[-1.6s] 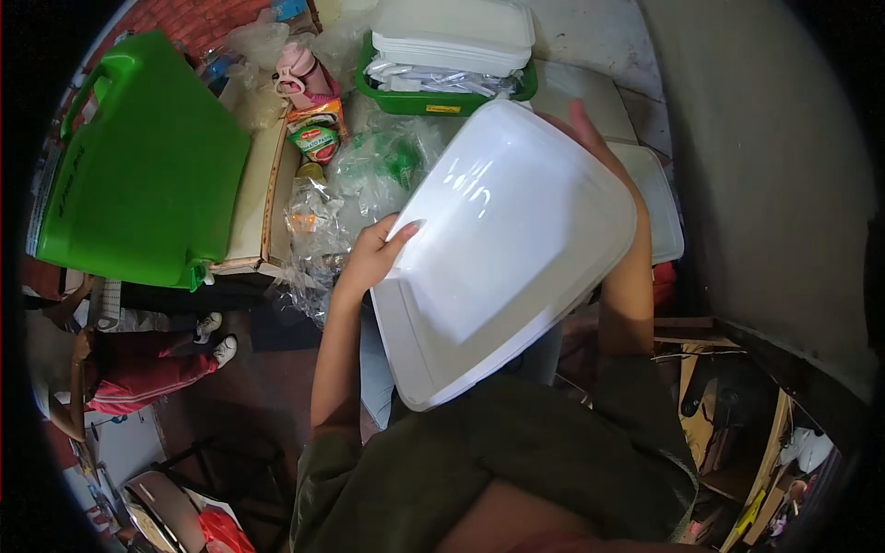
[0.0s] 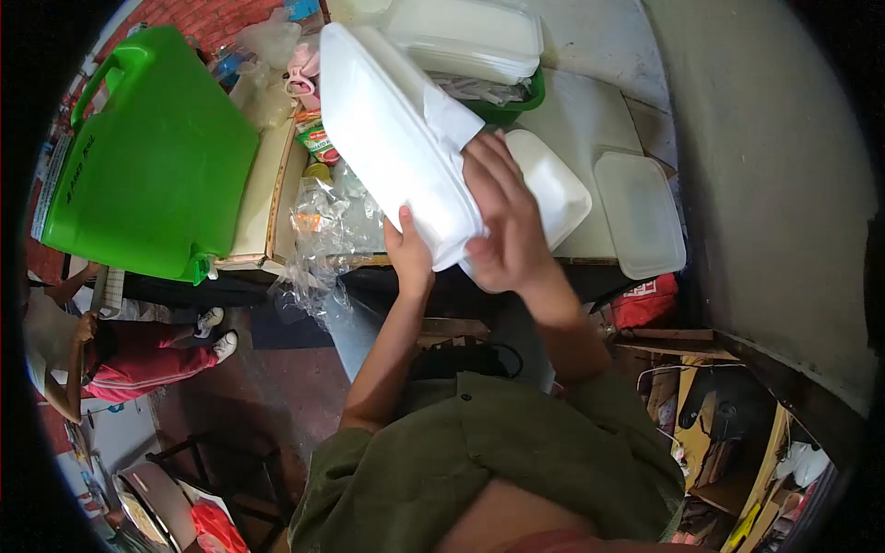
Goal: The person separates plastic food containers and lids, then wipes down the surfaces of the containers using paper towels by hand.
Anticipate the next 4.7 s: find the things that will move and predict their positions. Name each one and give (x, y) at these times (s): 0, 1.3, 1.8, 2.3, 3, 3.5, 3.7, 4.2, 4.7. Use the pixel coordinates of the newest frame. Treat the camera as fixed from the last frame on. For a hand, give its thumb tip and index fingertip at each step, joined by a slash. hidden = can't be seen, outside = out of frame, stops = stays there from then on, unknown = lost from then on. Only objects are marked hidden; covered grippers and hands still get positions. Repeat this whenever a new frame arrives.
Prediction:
white plastic food container: (404, 145) hidden hidden hidden (374, 142) (395, 115) (413, 71) (460, 12) (466, 23)
clear plastic lid: (463, 25) (463, 25) (463, 25) (463, 25) (459, 7) outside outside outside outside
white paper towel: (451, 116) (428, 111) (376, 137) (469, 89) (530, 66) (535, 18) (569, 18) (619, 14) (577, 24)
right hand: (461, 251)/(457, 145) (429, 170)/(427, 135) (414, 284)/(390, 176) (491, 246)/(459, 232) (520, 65)/(527, 49) (529, 27)/(530, 21) (563, 21)/(567, 14) (612, 11)/(618, 5) (572, 24)/(576, 16)

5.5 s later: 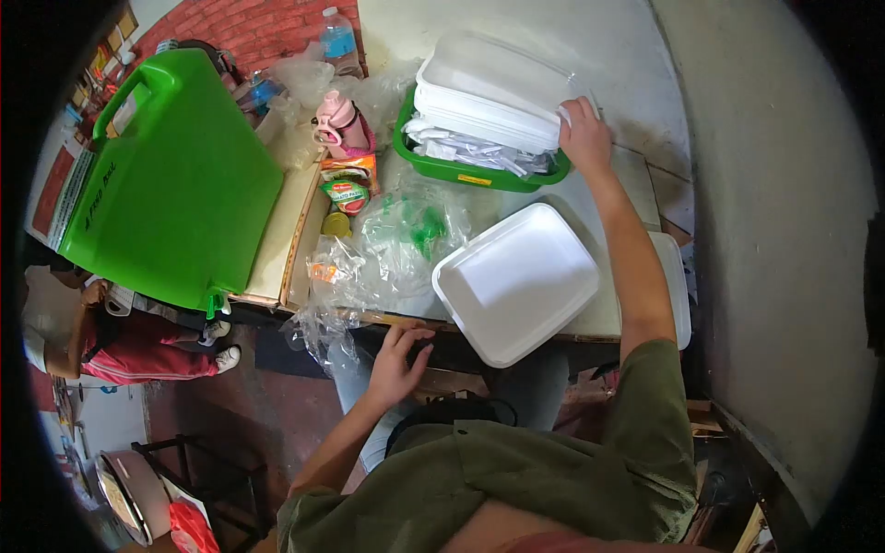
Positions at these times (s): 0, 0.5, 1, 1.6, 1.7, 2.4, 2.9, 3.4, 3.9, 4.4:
clear plastic lid: (498, 73) (587, 60) (555, 64) (555, 65) (549, 61) (494, 72) (490, 92) stops
white paper towel: (564, 115) (641, 122) (623, 131) (625, 130) (620, 129) (603, 177) (591, 206) (479, 351) (482, 352) (488, 347)
left hand: (425, 348)/(426, 330) (424, 72)/(396, 74) (428, 85)/(415, 84) (476, 97)/(472, 77) (507, 125)/(504, 115) (435, 157)/(445, 123) (441, 321)/(435, 295) (446, 311)/(445, 306) (446, 307)/(454, 313) (456, 324)/(452, 315)
right hand: (563, 119)/(563, 108) (636, 120)/(643, 116) (618, 127)/(624, 119) (619, 127)/(626, 120) (614, 126)/(621, 119) (535, 126)/(534, 114) (573, 207)/(582, 201) (471, 352)/(483, 350) (475, 350)/(484, 349) (463, 340)/(474, 335)

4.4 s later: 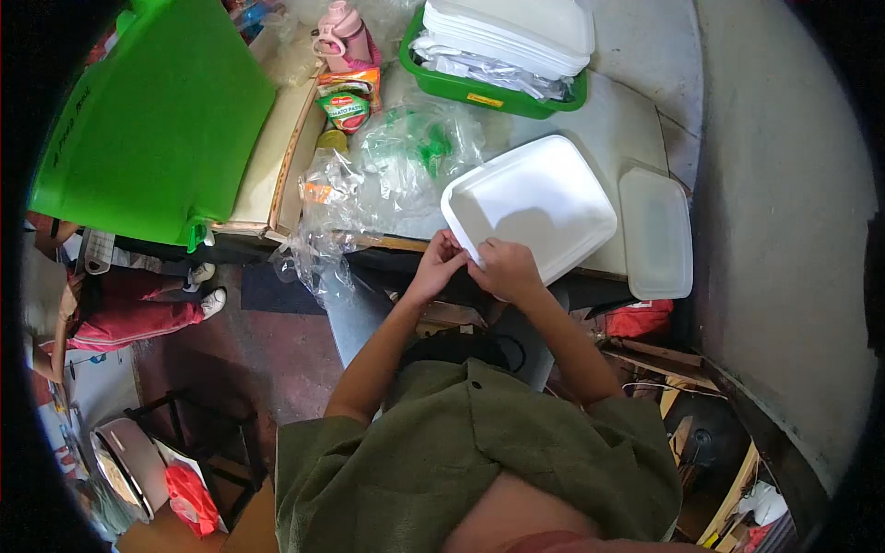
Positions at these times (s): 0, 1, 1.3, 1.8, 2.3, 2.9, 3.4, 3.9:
white plastic food container: (530, 214) (523, 207) (498, 220) (506, 222) (515, 227) (507, 236) (500, 215) (496, 203)
white paper towel: (504, 271) (533, 253) (473, 313) (538, 166) (523, 159) (580, 154) (584, 165) (596, 176)
left hand: (464, 247)/(459, 238) (447, 241)/(434, 225) (449, 248)/(420, 220) (405, 251)/(421, 231) (416, 245)/(424, 224) (423, 258)/(416, 226) (409, 244)/(405, 215) (381, 248)/(398, 222)
right hand: (473, 263)/(485, 259) (515, 255)/(528, 249) (464, 307)/(474, 296) (509, 210)/(540, 156) (499, 214)/(504, 163) (544, 194)/(570, 149) (526, 223)/(546, 171) (562, 219)/(575, 175)

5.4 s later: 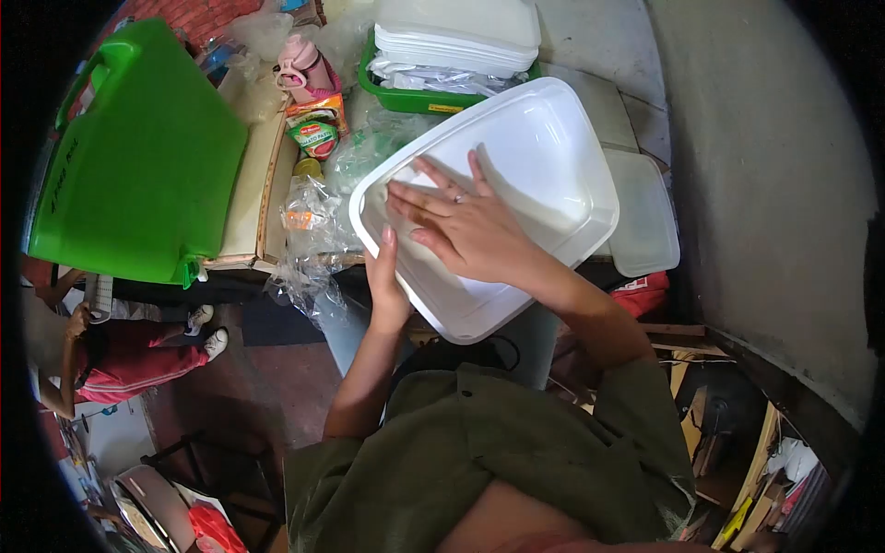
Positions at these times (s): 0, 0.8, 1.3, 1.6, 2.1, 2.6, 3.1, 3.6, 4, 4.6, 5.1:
white plastic food container: (487, 207) (454, 194) (457, 192) (465, 189) (494, 196) (439, 182) (435, 208) (431, 205) (454, 223) (486, 220) (502, 226)
white paper towel: (404, 194) (526, 183) (537, 167) (451, 292) (390, 214) (435, 283) (542, 206) (531, 156) (514, 125) (458, 149) (422, 192)
left hand: (386, 233)/(390, 209) (352, 234)/(369, 213) (347, 233)/(370, 205) (354, 231)/(374, 209) (373, 228)/(401, 209) (323, 217)/(351, 188) (322, 229)/(341, 206) (327, 220)/(338, 200) (354, 218)/(363, 199) (396, 206)/(389, 180) (419, 208)/(404, 175)
right hand: (416, 241)/(399, 196) (499, 230)/(520, 192) (510, 220)/(523, 180) (454, 320)/(451, 293) (400, 259)/(390, 223) (443, 325)/(430, 292) (543, 248)/(536, 221) (537, 196)/(529, 161) (512, 165)/(512, 128) (448, 177)/(454, 150) (477, 160)/(402, 172)

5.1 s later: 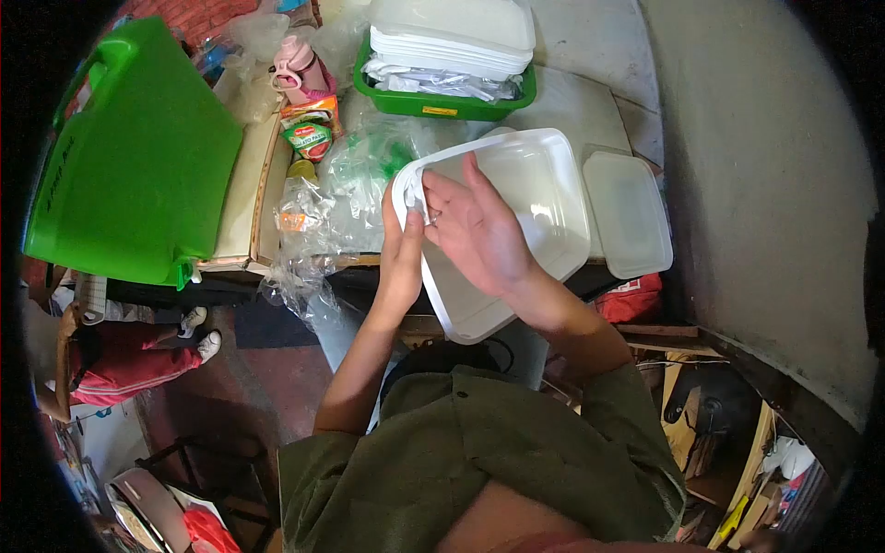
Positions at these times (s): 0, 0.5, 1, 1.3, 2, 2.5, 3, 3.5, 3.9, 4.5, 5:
white plastic food container: (495, 228) (500, 226) (498, 235) (499, 249) (457, 226) (421, 199) (424, 155) (436, 162) (463, 204) (469, 207) (479, 274)
white paper towel: (416, 194) (416, 182) (434, 170) (464, 179) (535, 135) (525, 207) (454, 287) (528, 191) (564, 103) (545, 127) (490, 155)
left hand: (413, 210)/(398, 176) (413, 215)/(402, 180) (386, 222)/(398, 195) (395, 223)/(407, 202) (357, 216)/(363, 191) (303, 217)/(318, 190) (310, 226)/(328, 192) (364, 249)/(377, 218) (379, 267)/(396, 241) (382, 225)/(364, 211) (427, 204)/(422, 189)
right hand: (471, 162)/(396, 174) (416, 246)/(413, 200) (433, 233)/(430, 188) (479, 209)/(457, 189) (546, 160)/(539, 150) (540, 238)/(533, 228) (477, 322)/(463, 298) (491, 296)/(523, 206) (614, 137)/(566, 112) (630, 198)/(550, 141) (556, 133)/(496, 151)

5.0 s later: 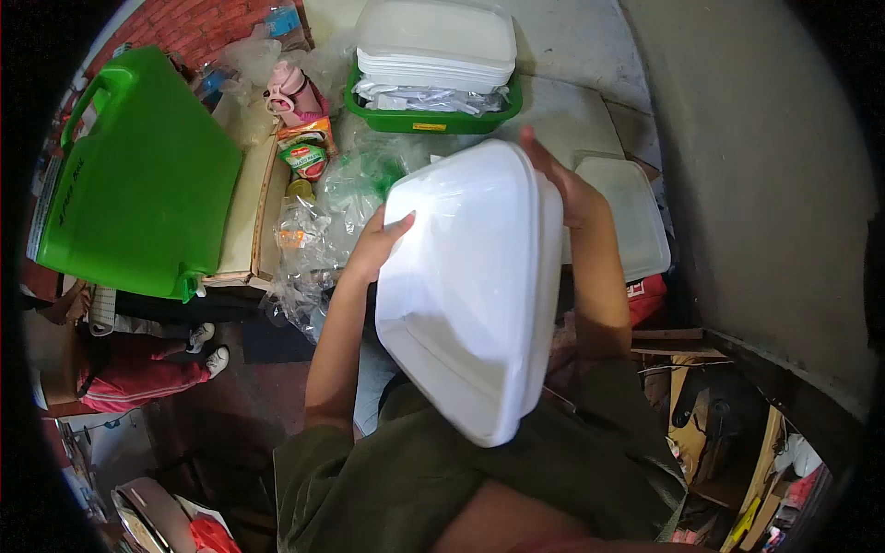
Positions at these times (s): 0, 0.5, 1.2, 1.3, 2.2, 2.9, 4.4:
white plastic food container: (467, 283) (360, 179) (326, 182) (337, 167) (318, 204) (292, 219) (505, 169)
white paper towel: (466, 167) (445, 185) (464, 218) (460, 228) (400, 147) (416, 231) hidden
left hand: (414, 218)/(410, 204) (409, 212)/(415, 202) (383, 189)/(385, 178) (373, 187)/(370, 178) (420, 249)/(416, 233) (409, 253)/(405, 235) (435, 257)/(393, 218)
right hand: (517, 139)/(469, 162) (460, 165)/(429, 168) (456, 266)/(449, 228) (438, 299)/(462, 235) (438, 192)/(411, 153) (431, 320)/(421, 237) (499, 282)/(496, 267)

